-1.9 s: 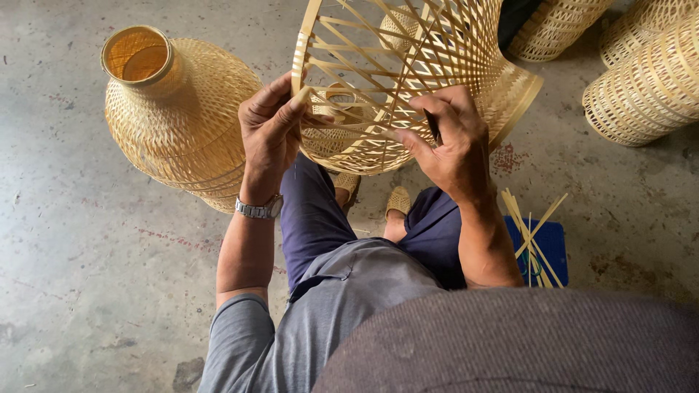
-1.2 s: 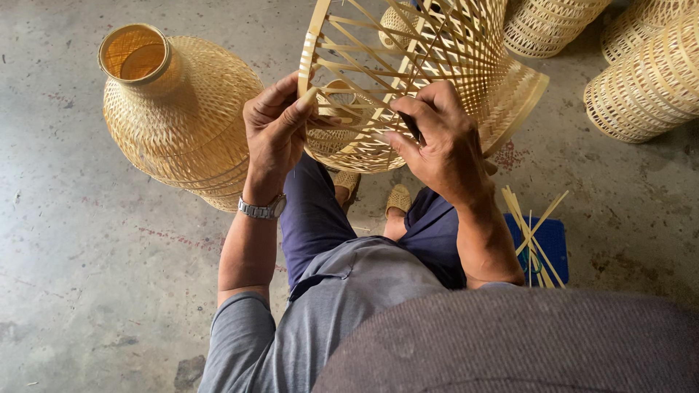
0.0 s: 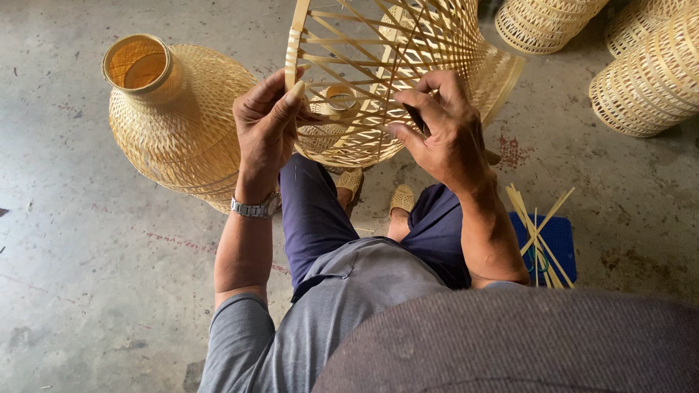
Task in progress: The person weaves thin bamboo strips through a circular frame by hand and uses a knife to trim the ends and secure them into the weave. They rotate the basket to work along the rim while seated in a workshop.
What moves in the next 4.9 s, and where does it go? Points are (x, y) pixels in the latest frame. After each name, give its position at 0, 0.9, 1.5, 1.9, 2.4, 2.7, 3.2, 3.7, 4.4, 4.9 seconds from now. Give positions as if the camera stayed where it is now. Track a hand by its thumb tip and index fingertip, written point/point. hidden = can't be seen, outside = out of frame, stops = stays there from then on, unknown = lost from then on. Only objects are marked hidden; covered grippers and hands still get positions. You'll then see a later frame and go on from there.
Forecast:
open-weave bamboo basket: (398, 68) (394, 69) (393, 72) (390, 77) (389, 84) (399, 86) (409, 93) (418, 96) stops
wooden-handled knife: (452, 135) (445, 139) (456, 141) (465, 136) (485, 157) (488, 165) (482, 181) (487, 188) (486, 192) (483, 195)
left hand: (295, 92)/(306, 75) (290, 96)/(291, 69) (283, 99)/(286, 71) (280, 99)/(284, 75) (292, 104)/(299, 82) (299, 118)/(304, 88) (314, 120)/(317, 93) (322, 112)/(329, 94) (316, 117)/(331, 98) (316, 116)/(327, 106)
right hand: (387, 128)/(397, 97) (383, 129)/(397, 102) (388, 137)/(401, 100) (418, 118)/(447, 89) (457, 127)/(476, 134) (467, 128)/(481, 136) (465, 151)/(476, 150) (471, 160)/(478, 165) (471, 167)/(479, 171) (468, 172)/(475, 176)

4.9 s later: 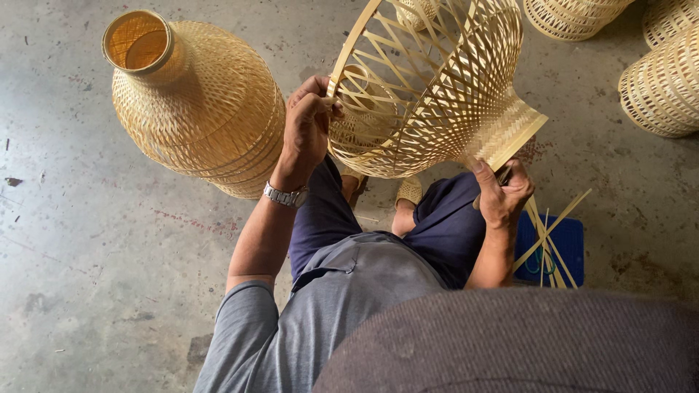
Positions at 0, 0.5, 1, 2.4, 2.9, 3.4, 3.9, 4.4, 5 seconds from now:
open-weave bamboo basket: (431, 85) (438, 85) (436, 87) (440, 60) (439, 59) (439, 67) (437, 59) (442, 63) (428, 90)
wooden-handled knife: (494, 187) (501, 186) (499, 188) (570, 42) (567, 46) (565, 50) (550, 69) (553, 74) (517, 159)
left hand: (324, 100)/(335, 90) (328, 93)/(342, 88) (330, 103)/(344, 87) (360, 103)/(353, 69) (358, 108)/(357, 82) (345, 106)/(350, 83) (337, 107)/(339, 79) (341, 116)/(341, 89) (332, 70)/(343, 58)
right hand: (479, 162)/(487, 166) (487, 158)/(497, 167) (480, 163)/(490, 165) (543, 46)/(557, 64) (537, 48)/(543, 58) (534, 46)/(540, 61) (516, 59)/(521, 62) (523, 63)/(528, 76) (493, 129)/(505, 154)

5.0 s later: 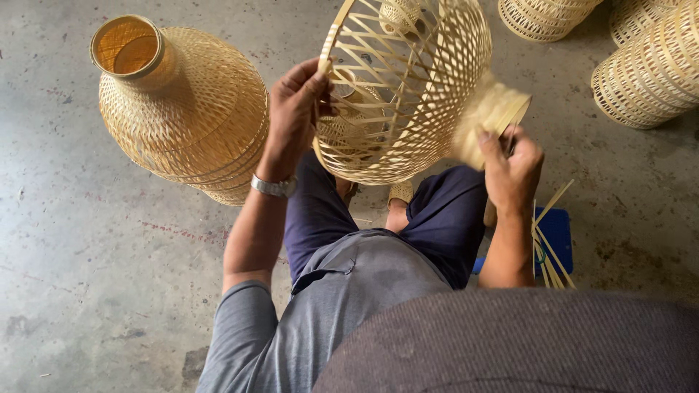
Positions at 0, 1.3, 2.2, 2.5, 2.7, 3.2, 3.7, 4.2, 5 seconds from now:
open-weave bamboo basket: (415, 92) (390, 156) (384, 156) stops
wooden-handled knife: (505, 158) (478, 173) (430, 141) (423, 138) stops
left hand: (319, 73)/(330, 61) (337, 123)/(360, 98) (344, 126)/(354, 103) (345, 126)/(354, 105) (344, 125)/(352, 106) (342, 126)/(350, 108) (347, 122)/(353, 111) stops
right hand: (480, 129)/(493, 153) (416, 166)/(419, 146) (373, 143)/(363, 121) (369, 138)/(363, 117) (368, 137)/(364, 114) (367, 136)/(362, 116) (360, 132)/(362, 111) (363, 133)/(364, 116) (366, 134)/(367, 115)

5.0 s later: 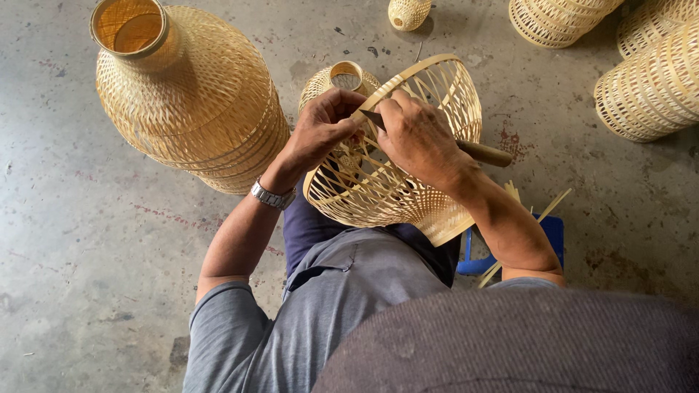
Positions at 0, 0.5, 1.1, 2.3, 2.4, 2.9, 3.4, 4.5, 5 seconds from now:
wooden-handled knife: (438, 138) (436, 137) (455, 146) (456, 148) (455, 148) (451, 147) (449, 147) (445, 142) (437, 140)
left hand: (362, 116)/(368, 104) (358, 117)/(365, 104) (354, 113)/(356, 101) (356, 111)/(367, 92) (355, 111)/(365, 91) (354, 114)/(365, 92) (353, 117)/(365, 92) (348, 111)/(366, 93) (354, 111)/(369, 92)
right hand: (379, 130)/(382, 111) (381, 126)/(375, 105) (391, 140)/(400, 128) (403, 129)/(409, 129) (402, 129)/(407, 127) (404, 130)/(399, 123) (398, 130)/(396, 125) (393, 130)/(391, 124) (382, 131)/(376, 112)

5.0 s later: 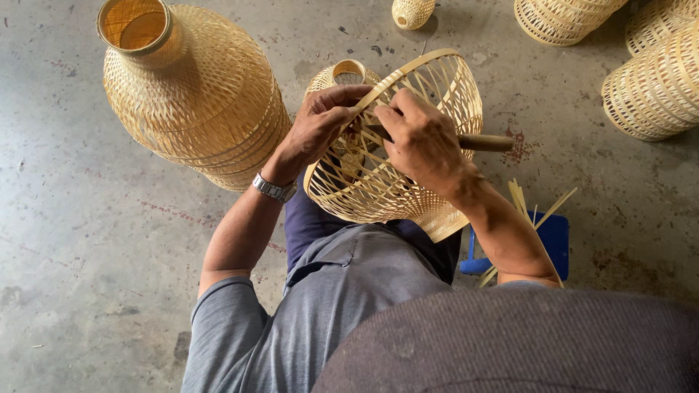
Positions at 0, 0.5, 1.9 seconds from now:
open-weave bamboo basket: (398, 146) (398, 146) (427, 86)
wooden-handled knife: (440, 138) (438, 133) (497, 168)
left hand: (357, 108)/(372, 89) (354, 116)/(374, 91) (334, 71)/(333, 48)
right hand: (385, 128)/(379, 109) (381, 117)/(382, 117) (500, 129)/(503, 145)

